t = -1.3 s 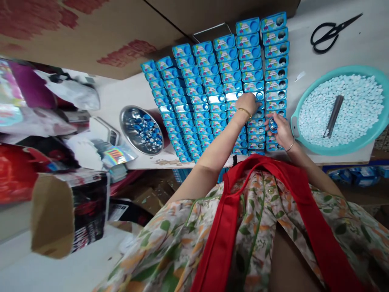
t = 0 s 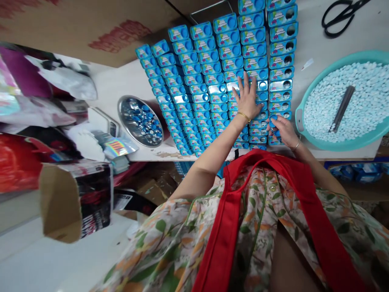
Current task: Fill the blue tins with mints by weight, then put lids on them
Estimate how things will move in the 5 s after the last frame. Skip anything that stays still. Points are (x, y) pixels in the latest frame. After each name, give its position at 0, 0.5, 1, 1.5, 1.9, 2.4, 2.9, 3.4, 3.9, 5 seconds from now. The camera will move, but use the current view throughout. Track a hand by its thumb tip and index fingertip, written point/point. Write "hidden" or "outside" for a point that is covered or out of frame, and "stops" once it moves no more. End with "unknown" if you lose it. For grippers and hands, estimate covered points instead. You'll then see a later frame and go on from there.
handful of small blue lids: (274, 126) (271, 128) (275, 136) (276, 133) (277, 131) (272, 133) (277, 144) (277, 144) (278, 150) (280, 154)
left hand: (267, 102)/(258, 77) (268, 117)/(271, 111) (262, 113)/(260, 109) (266, 110)/(259, 103) (265, 111)/(263, 102) (268, 134)/(273, 127) (262, 118)/(260, 117) (272, 132)/(273, 127) (262, 126)/(262, 124) (263, 134)/(260, 133)
right hand: (269, 116)/(268, 122) (265, 119)/(268, 127) (269, 131)/(267, 128) unknown

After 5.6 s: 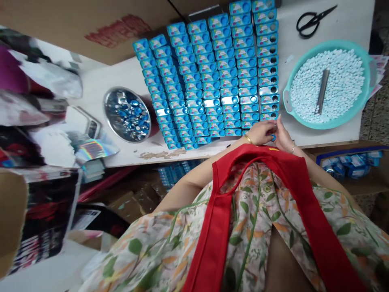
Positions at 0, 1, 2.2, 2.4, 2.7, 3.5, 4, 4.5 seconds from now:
handful of small blue and silver lids: hidden hidden (131, 99) (132, 105) (133, 117) (294, 133) (287, 130) (304, 128)
left hand: (271, 135)/(273, 132) (272, 122)/(268, 117) (172, 145)/(175, 144) (142, 137)/(146, 132) (130, 129)/(136, 125) (271, 117)/(270, 116) (272, 118)/(264, 118) (279, 116)/(281, 114)
right hand: (281, 113)/(267, 123) (269, 112)/(273, 117) (129, 104)/(132, 103) unknown

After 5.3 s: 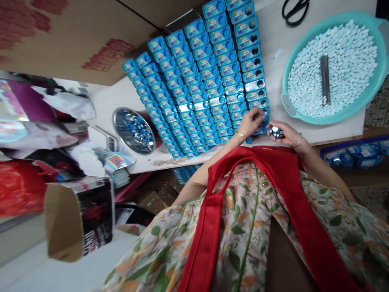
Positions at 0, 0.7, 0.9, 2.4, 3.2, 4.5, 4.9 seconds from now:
handful of small blue and silver lids: (276, 132) (276, 124) (273, 123) (272, 117) (268, 113) (266, 107) (263, 101)
left hand: (265, 117)/(264, 117) (271, 114)/(268, 115) (267, 114)/(266, 115) (260, 94)/(259, 94) (262, 94)/(262, 97) (259, 77)/(252, 79) (265, 97)/(267, 93)
right hand: (271, 122)/(269, 127) (273, 111)/(278, 114) (270, 108)/(275, 113) (270, 100)/(265, 109) (274, 89)/(264, 104) (266, 86)/(261, 97) (266, 76)/(261, 93)

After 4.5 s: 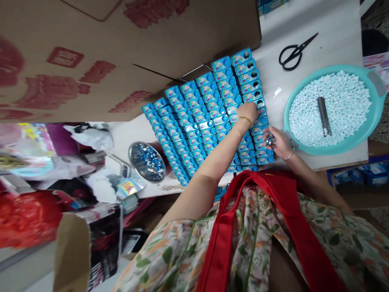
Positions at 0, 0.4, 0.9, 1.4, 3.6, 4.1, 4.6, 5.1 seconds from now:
handful of small blue and silver lids: (270, 140) (267, 135) (265, 133) (268, 126) (272, 107) (267, 116) (271, 109) (268, 105)
left hand: (261, 110)/(255, 111) (268, 130)/(270, 126) (257, 111)/(261, 110) (261, 105)/(257, 106) (271, 94)/(274, 92) (265, 103)/(264, 104) (254, 69)/(255, 68) (268, 101)/(270, 99)
right hand: (269, 124)/(265, 131) (269, 115)/(265, 127) (265, 117)/(264, 123) (257, 128)/(264, 114) (275, 93)/(269, 90) (270, 90)/(265, 99) (269, 96)/(265, 104) (266, 89)/(269, 90)

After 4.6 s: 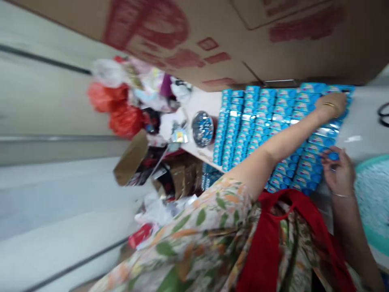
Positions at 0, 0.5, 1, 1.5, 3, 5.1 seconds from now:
handful of small blue and silver lids: (333, 159) (330, 151) (338, 141) (346, 132) hidden hidden
left hand: (335, 108)/(336, 107) (333, 148)/(336, 146) (332, 103)/(333, 100) (342, 116)/(345, 112) (280, 174)/(280, 169) (303, 216)/(306, 196)
right hand: (340, 147)/(328, 149) (341, 138)/(341, 138) (337, 114)/(341, 109) outside/(353, 112) unknown

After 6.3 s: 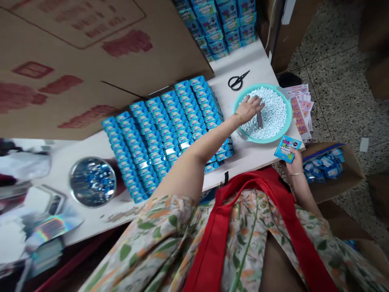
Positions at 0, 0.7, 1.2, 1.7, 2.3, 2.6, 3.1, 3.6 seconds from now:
narrow metal scoop: (259, 118) (261, 107) (244, 110) (261, 114) (259, 109) (265, 111) (255, 104) (262, 116)
blue mint tin: (288, 149) (285, 123) (286, 119) (291, 117) (281, 114) (272, 116) (272, 116) (285, 111)
left hand: (255, 109)/(259, 109) (257, 116)/(259, 113) (241, 112)/(241, 107) (259, 116)/(260, 116) (254, 110)/(256, 108) (259, 109)/(259, 110) (249, 105)/(251, 106) (260, 121)/(263, 119)
right hand: (289, 147)/(289, 144) (287, 120)/(288, 118) (285, 118)/(288, 114) (289, 119)/(295, 115) (279, 119)/(282, 111) (273, 122)/(272, 113) (273, 121)/(274, 113) (282, 114)/(289, 109)

